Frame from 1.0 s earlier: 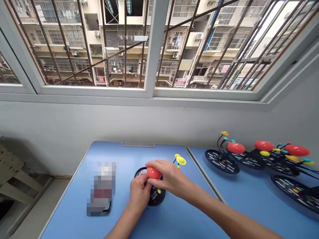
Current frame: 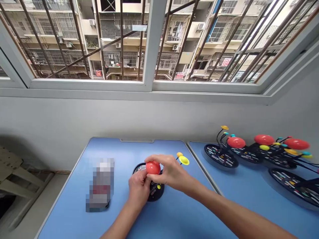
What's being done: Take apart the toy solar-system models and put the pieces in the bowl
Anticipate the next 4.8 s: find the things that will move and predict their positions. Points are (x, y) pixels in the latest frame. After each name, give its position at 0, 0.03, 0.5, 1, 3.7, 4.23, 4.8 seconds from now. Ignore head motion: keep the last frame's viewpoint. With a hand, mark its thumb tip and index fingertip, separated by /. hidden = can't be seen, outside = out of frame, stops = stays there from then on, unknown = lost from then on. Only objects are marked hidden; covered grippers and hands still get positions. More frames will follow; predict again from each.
solar-system model with black round base: (151, 184) (150, 184) (150, 183) (154, 185) outside (174, 229) (177, 181)
clear plastic bowl: hidden hidden hidden hidden outside (146, 227) (141, 172)
red sun shell half: (153, 169) (153, 169) (154, 170) (158, 171) hidden outside (181, 174)
small yellow planet ball: (159, 187) (159, 187) (159, 187) (173, 181) hidden hidden (176, 187)
left hand: (150, 172)/(151, 183) (150, 172)/(152, 182) (156, 208)/(139, 164) (155, 207)/(146, 168) outside (146, 225)/(151, 192) (138, 173)/(126, 161)
right hand: (152, 174)/(145, 166) (152, 174)/(145, 165) (180, 175)/(178, 170) (166, 185)/(167, 185) outside (176, 199)/(178, 194) (184, 170)/(186, 170)

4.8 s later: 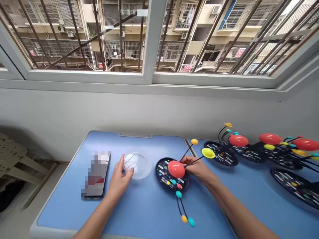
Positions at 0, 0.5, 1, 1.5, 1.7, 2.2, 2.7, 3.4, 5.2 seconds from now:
solar-system model with black round base: (171, 176) (171, 177) (171, 176) (166, 184) (166, 183) (165, 184) (165, 184) (162, 192) (162, 192)
red sun shell half: (176, 170) (176, 166) (178, 165) (171, 172) (171, 173) (172, 171) (184, 142) (157, 184) hidden
small yellow planet ball: (168, 183) (170, 179) (173, 177) (180, 191) stops
left hand: (132, 167)/(122, 155) (157, 171)/(162, 162) (168, 176)/(178, 164) (173, 175)/(177, 174) (174, 174)/(177, 180) (172, 172)/(178, 180) (171, 177)/(177, 180) (159, 183)/(167, 171) unknown
right hand: (179, 166)/(181, 166) (180, 165)/(181, 163) (194, 165)/(194, 165) (172, 180)/(166, 169) (172, 180)/(167, 173) (173, 178)/(166, 172) (179, 149)/(174, 137) (161, 197)/(150, 173) unknown

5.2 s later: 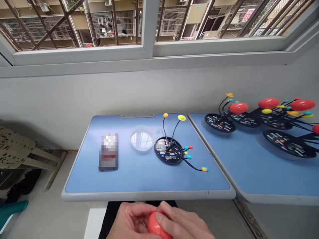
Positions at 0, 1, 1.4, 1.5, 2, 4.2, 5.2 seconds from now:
red sun shell half: hidden hidden (152, 220) (145, 188) (140, 135) stops
red sun shell half: hidden hidden (175, 224) (171, 197) (144, 135) (148, 132) (148, 132)

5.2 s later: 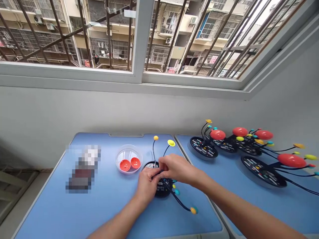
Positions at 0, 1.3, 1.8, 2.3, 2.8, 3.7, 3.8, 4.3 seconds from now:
short black planet arm: hidden (140, 168) (141, 168) (132, 161) (119, 150) (120, 158) (120, 159) (120, 162)
small teal planet ball: hidden (150, 162) (157, 166) (138, 162) hidden hidden hidden hidden
left hand: (164, 173)/(168, 172) (143, 172)/(144, 168) (126, 173)/(129, 174) (135, 160)/(129, 169) (124, 150)/(122, 157) (119, 161)/(122, 164) (121, 158)/(123, 162) (157, 181)/(162, 171)
right hand: (161, 176)/(164, 175) (147, 173)/(148, 173) (146, 168)/(146, 173) (137, 164)/(136, 168) (145, 156)/(148, 159) (132, 156)/(134, 156) (138, 153)/(136, 154) (166, 178)/(161, 174)

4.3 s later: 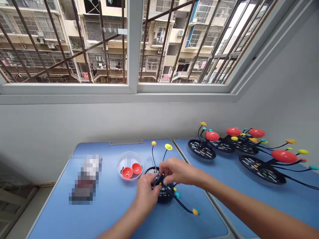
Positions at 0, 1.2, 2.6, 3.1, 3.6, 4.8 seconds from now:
curved black planet arm: (158, 179) (151, 174) hidden (118, 181) (131, 164) hidden
left hand: (159, 187)/(163, 177) (158, 175)/(156, 171) (143, 209)/(141, 219) (124, 174)/(123, 182) (126, 164)/(129, 168) (126, 166)/(128, 172)
right hand: (166, 183)/(162, 179) (151, 172)/(153, 173) unknown

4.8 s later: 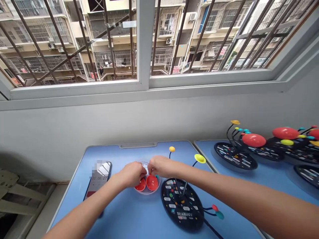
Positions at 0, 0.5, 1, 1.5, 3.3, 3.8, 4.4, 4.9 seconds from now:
curved black planet arm: hidden (142, 174) (143, 180) (143, 180) (143, 180) (143, 180) (143, 180) hidden
curved black planet arm: (207, 208) (207, 208) (183, 200) (183, 194) outside outside (138, 178) (145, 171)
small red planet ball: (215, 208) (215, 208) hidden hidden outside hidden hidden (151, 170)
left hand: (139, 176)/(142, 184) (142, 177)/(146, 178) (189, 205)/(189, 196) (188, 199)/(190, 204) unknown
right hand: (155, 174)/(151, 176) (159, 170)/(158, 171) (193, 207)/(191, 199) (191, 199)/(190, 198) outside unknown

